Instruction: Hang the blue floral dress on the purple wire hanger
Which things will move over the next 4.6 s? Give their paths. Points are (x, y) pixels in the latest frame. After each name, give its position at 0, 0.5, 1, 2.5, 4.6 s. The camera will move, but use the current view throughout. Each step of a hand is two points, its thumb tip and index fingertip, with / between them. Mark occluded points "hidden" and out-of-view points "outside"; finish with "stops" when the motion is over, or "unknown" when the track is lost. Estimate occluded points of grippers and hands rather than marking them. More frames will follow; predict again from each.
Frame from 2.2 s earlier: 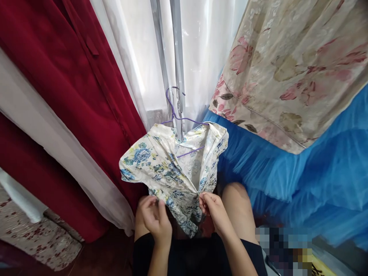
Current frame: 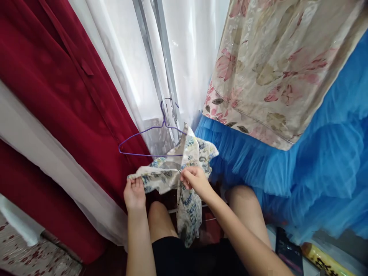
blue floral dress: (187, 180) (201, 221) (231, 238) (175, 184) (194, 186)
purple wire hanger: (161, 138) (161, 138) (161, 138) (166, 132) (186, 120)
left hand: (129, 176)/(130, 183) (198, 198)/(201, 201) (224, 260)/(225, 248) (135, 141)/(134, 138) (147, 203)/(162, 193)
right hand: (183, 175)/(183, 184) (198, 209)/(195, 207) (245, 241)/(241, 242) (204, 143)/(203, 145) (243, 137)/(235, 134)

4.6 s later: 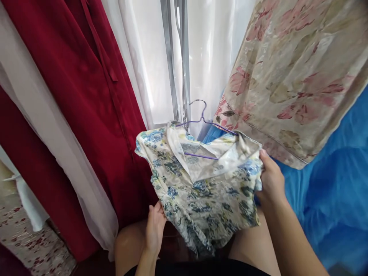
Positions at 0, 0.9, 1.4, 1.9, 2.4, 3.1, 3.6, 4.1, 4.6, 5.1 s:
blue floral dress: (201, 192) (185, 189) (185, 190) (184, 190) (196, 177) (201, 185) (192, 175) (203, 189) (231, 199) (216, 243)
purple wire hanger: (201, 126) (195, 136) stops
right hand: (255, 148)/(246, 145) (197, 200)/(198, 213) (198, 194)/(201, 207) (207, 199)/(213, 213) (203, 202)/(209, 217) (196, 145)/(202, 153) (195, 161)/(200, 165) (218, 180)/(220, 187) (229, 194)/(221, 195) (217, 220)/(217, 217)

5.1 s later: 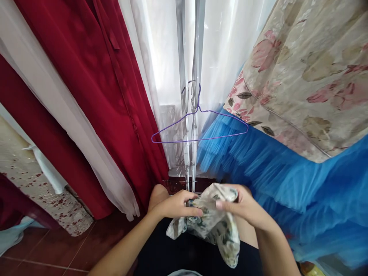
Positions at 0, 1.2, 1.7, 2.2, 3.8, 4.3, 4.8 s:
blue floral dress: (210, 222) (199, 158) (208, 174) (197, 173) hidden hidden (177, 168)
purple wire hanger: (199, 124) (201, 115) (199, 112) (196, 116) hidden (182, 128) (182, 128)
left hand: (204, 216)/(200, 212) (170, 127)/(173, 125) (158, 131)/(161, 135) (150, 143)/(153, 144) unknown
right hand: (214, 203)/(214, 201) (233, 134)/(242, 123) (248, 117)/(256, 137) unknown

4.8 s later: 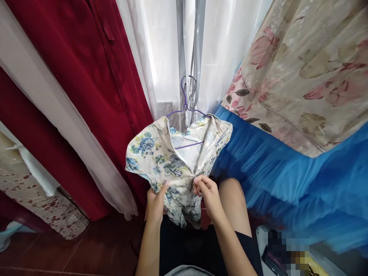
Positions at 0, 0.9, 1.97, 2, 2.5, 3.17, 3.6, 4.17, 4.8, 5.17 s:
blue floral dress: (177, 165) (182, 159) (196, 155) (196, 156) (202, 200) (224, 221) (205, 167) (189, 162) (188, 166) (200, 163)
purple wire hanger: (186, 117) (186, 117) (186, 117) (186, 117) (186, 117) (186, 117) (181, 119) (183, 117) (184, 115) (171, 102)
right hand: (194, 178)/(195, 188) (191, 125)/(188, 130) (199, 167)/(199, 174) (202, 170)/(202, 178) (202, 209)/(200, 198) (253, 206)/(262, 208) (209, 122)/(210, 122) (212, 125)/(210, 125) (231, 134)/(228, 136) (228, 102)/(227, 110)

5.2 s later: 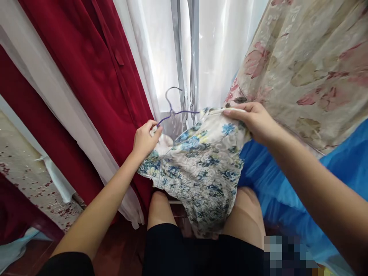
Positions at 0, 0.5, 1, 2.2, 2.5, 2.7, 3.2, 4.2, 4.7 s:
blue floral dress: (201, 169) (138, 223) (208, 175) (194, 172) (207, 165) (206, 166) (196, 164) (201, 156) (213, 173)
purple wire hanger: (174, 115) (142, 163) (218, 116) (199, 127) stops
left hand: (162, 127)/(161, 128) (168, 127)/(178, 148) (161, 154)/(178, 155) (192, 201)/(185, 193) (209, 197)/(209, 199) (205, 200)/(206, 205) (217, 205)/(217, 212) (151, 118)/(152, 127) (175, 169)/(178, 173)
right hand: (224, 113)/(224, 120) (205, 165)/(201, 167) (264, 138)/(261, 145) (208, 194)/(208, 206) (210, 194)/(209, 201) (209, 196)/(210, 203) (211, 128)/(210, 133) (204, 154)/(206, 161) (227, 176)/(224, 179)

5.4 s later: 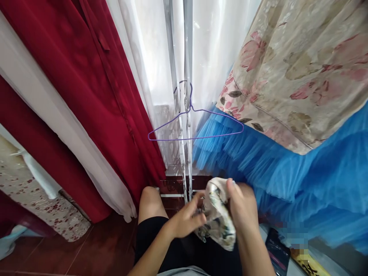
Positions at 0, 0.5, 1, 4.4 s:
blue floral dress: (217, 213) (190, 180) (168, 165) hidden
purple wire hanger: (194, 123) (194, 123) (192, 126) (182, 116)
left hand: (205, 212)/(207, 194) (152, 161)/(154, 163) (159, 126)/(160, 126) unknown
right hand: (224, 178)/(214, 190) (203, 144)/(203, 138) (192, 150)/(193, 146) (214, 197)/(209, 202)

